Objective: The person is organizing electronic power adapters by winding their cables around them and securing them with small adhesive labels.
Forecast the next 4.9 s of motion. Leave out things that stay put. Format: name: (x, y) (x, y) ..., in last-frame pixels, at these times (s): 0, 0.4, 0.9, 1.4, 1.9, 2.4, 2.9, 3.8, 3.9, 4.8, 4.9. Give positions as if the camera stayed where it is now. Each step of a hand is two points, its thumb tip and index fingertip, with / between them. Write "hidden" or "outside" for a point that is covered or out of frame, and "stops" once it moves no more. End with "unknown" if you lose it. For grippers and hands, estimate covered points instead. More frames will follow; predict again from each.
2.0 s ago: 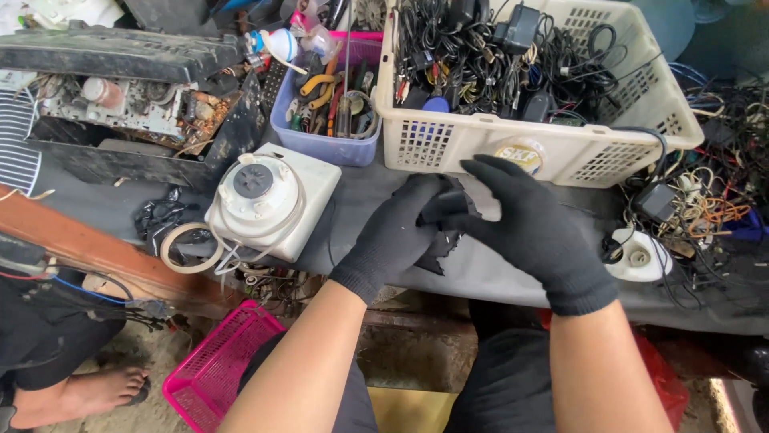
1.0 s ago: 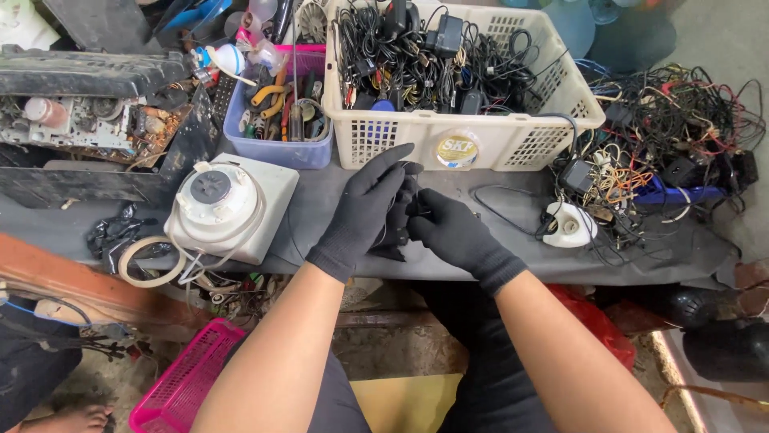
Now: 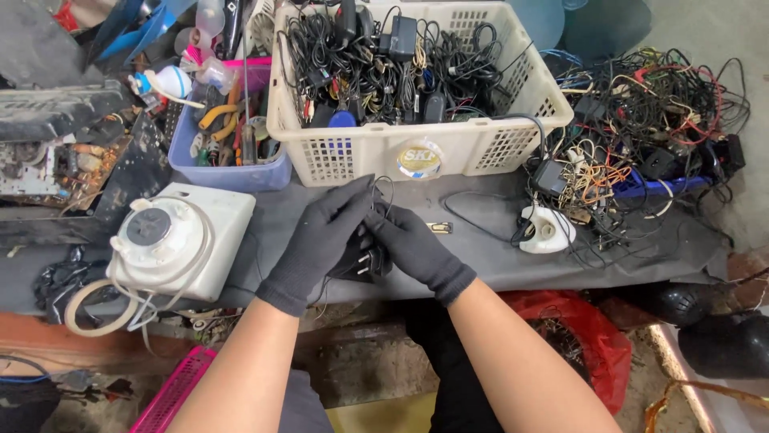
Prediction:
black power adapter with thin cable: (374, 256) (357, 263) (383, 223) (361, 186) (402, 178) (390, 193) (394, 186) (367, 200) stops
dark gray cloth: (354, 259) (348, 272) (352, 236) (341, 218) (353, 222) (368, 223) (372, 210) (338, 213) (339, 217) stops
left hand: (371, 197)/(373, 177) (366, 213)/(373, 206) (358, 225)/(372, 210) (296, 167)/(304, 191) (337, 228)/(330, 209) (378, 191)/(382, 172) (377, 182)/(377, 197) (332, 137)/(331, 165) (327, 139)/(326, 169) (352, 133)/(361, 124) (350, 137)/(352, 127)
right hand: (360, 213)/(361, 234) (347, 211)/(351, 208) (391, 164)/(375, 189) (359, 135)/(347, 157) (423, 126)/(405, 139) (402, 131)/(383, 158) (389, 135)/(377, 153) (331, 147)/(335, 171) (335, 151)/(342, 179) (345, 155)/(336, 174) (342, 149)/(328, 171)

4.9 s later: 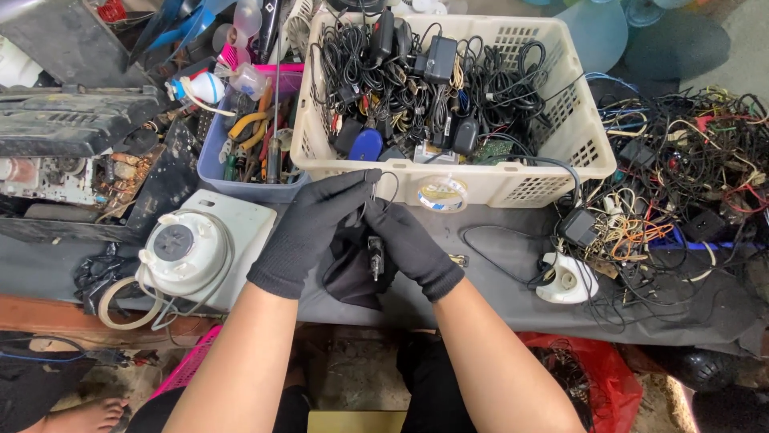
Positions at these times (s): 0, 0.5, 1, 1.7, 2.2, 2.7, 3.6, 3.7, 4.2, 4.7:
left hand: (367, 188)/(371, 174) (363, 180)/(365, 176) (377, 210)/(378, 202) (345, 192)/(346, 219) (362, 189)/(376, 179) (361, 191)/(355, 177) (336, 188)/(335, 223) (338, 189)/(336, 212) (355, 196)/(356, 189) (356, 195)/(352, 187)
right hand: (358, 197)/(343, 215) (358, 200)/(344, 220) (372, 195)/(363, 209) (348, 207)/(347, 231) (351, 205)/(352, 230) (352, 197)/(350, 191) (357, 203)/(357, 227) (359, 201)/(356, 225) (360, 200)/(357, 210) (350, 202)/(351, 208)

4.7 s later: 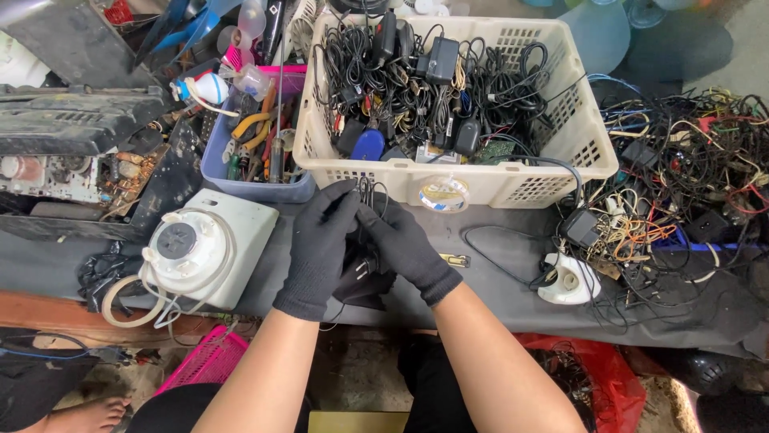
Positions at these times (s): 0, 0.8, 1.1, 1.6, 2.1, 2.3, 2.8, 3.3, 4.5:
black power adapter with thin cable: (367, 256) (375, 265) (368, 262) (380, 258) (390, 252) (380, 274) (373, 270) (379, 277) (388, 277)
left hand: (358, 192)/(354, 184) (363, 189)/(354, 189) (370, 193)/(365, 185) (374, 216)/(370, 192) (345, 205)/(347, 221) (339, 193)/(342, 208) (348, 212)/(356, 204) (351, 201)/(356, 198) (354, 212)/(353, 218)
right hand: (352, 199)/(353, 206) (351, 204)/(349, 229) (356, 206)/(359, 235) (367, 189)/(360, 204) (386, 191)/(373, 200) (347, 215)/(348, 234) (350, 217)/(344, 226) (340, 213)/(336, 228) (354, 207)/(350, 213)

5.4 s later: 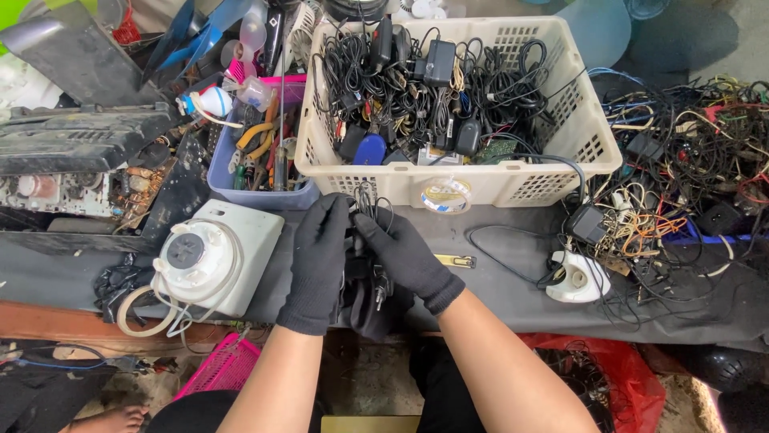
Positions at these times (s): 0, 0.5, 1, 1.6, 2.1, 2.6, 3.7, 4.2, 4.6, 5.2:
black power adapter with thin cable: (379, 278) (377, 283) (360, 294) (369, 288) (372, 289) (377, 295) (390, 284) (392, 261) (389, 279) (372, 286)
dark gray cloth: (367, 301) (375, 307) (373, 315) (367, 311) (364, 307) (361, 306) (369, 301) (375, 301) (365, 296) (360, 302)
left hand: (343, 198)/(345, 194) (347, 191)/(350, 180) (361, 205)/(343, 176) (385, 213)/(373, 198) (357, 191)/(367, 205) (351, 192)/(380, 208) (344, 183)/(369, 201) (362, 251)/(381, 265) (338, 227)/(361, 231) (323, 213)/(336, 222)
right hand: (354, 216)/(346, 225) (352, 222)/(342, 229) (346, 227)/(345, 216) (354, 243)/(349, 234) (348, 236)/(339, 244) (337, 242)/(337, 256) (359, 224)/(350, 232) (392, 191)/(377, 208) (365, 212)/(359, 226) (350, 227)/(352, 250)

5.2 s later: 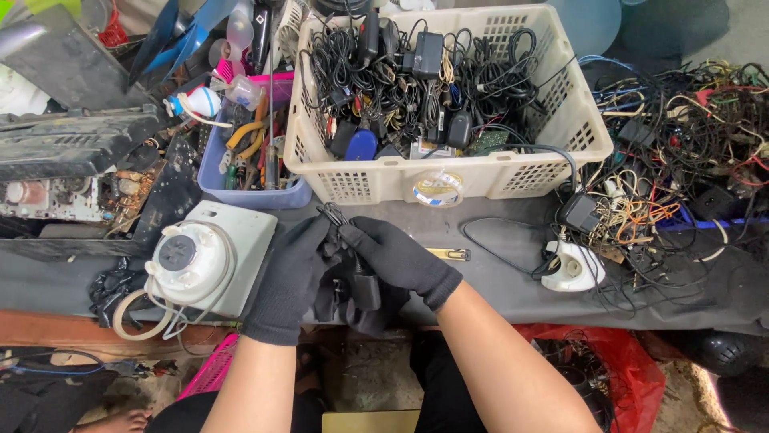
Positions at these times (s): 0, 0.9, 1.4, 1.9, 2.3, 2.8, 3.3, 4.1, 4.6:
black power adapter with thin cable: (363, 281) (443, 246) (440, 260) (454, 276) (450, 274) (381, 248) (367, 251) (372, 240) (399, 240)
dark gray cloth: (352, 298) (357, 282) (347, 278) (374, 294) (376, 299) (371, 292) (361, 291) stops
left hand: (312, 210)/(325, 219) (418, 266)/(412, 237) (417, 268)/(443, 228) (389, 275)/(399, 247) (391, 268)/(390, 252) (370, 248)/(371, 236) (356, 257)/(358, 244) (356, 256)/(359, 242) (351, 262)/(354, 247)
right hand: (339, 223)/(342, 246) (444, 194)/(434, 212) (419, 241)/(423, 253) (422, 270)/(417, 267) (410, 253)/(418, 269) (376, 242)/(374, 250) (366, 250)/(359, 251) (365, 224)/(368, 217) (453, 173)/(449, 173)

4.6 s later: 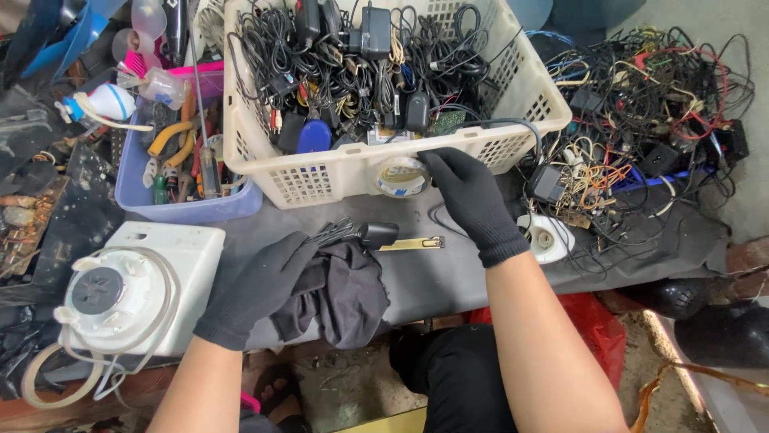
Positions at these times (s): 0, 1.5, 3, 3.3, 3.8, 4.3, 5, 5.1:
black power adapter with thin cable: (370, 235) (362, 230) (335, 217) (332, 220) (333, 216) stops
clear tape roll with blue and white core: (402, 177) (403, 188) (340, 258) (337, 261) (341, 269) (342, 265) (336, 254) (335, 254)
left hand: (320, 266)/(321, 249) (307, 266)/(298, 244) (318, 223)/(317, 247) (318, 222)/(318, 233) (316, 222)/(315, 228) (314, 223)/(314, 247) (311, 218)/(323, 231) (312, 219)/(321, 239)
right hand: (423, 152)/(418, 154) (406, 156)/(402, 160) (325, 231)/(329, 237) (317, 232)/(323, 236) (315, 231)/(327, 231) (309, 236)/(322, 235) (309, 226)/(312, 216) (308, 228)/(310, 220)

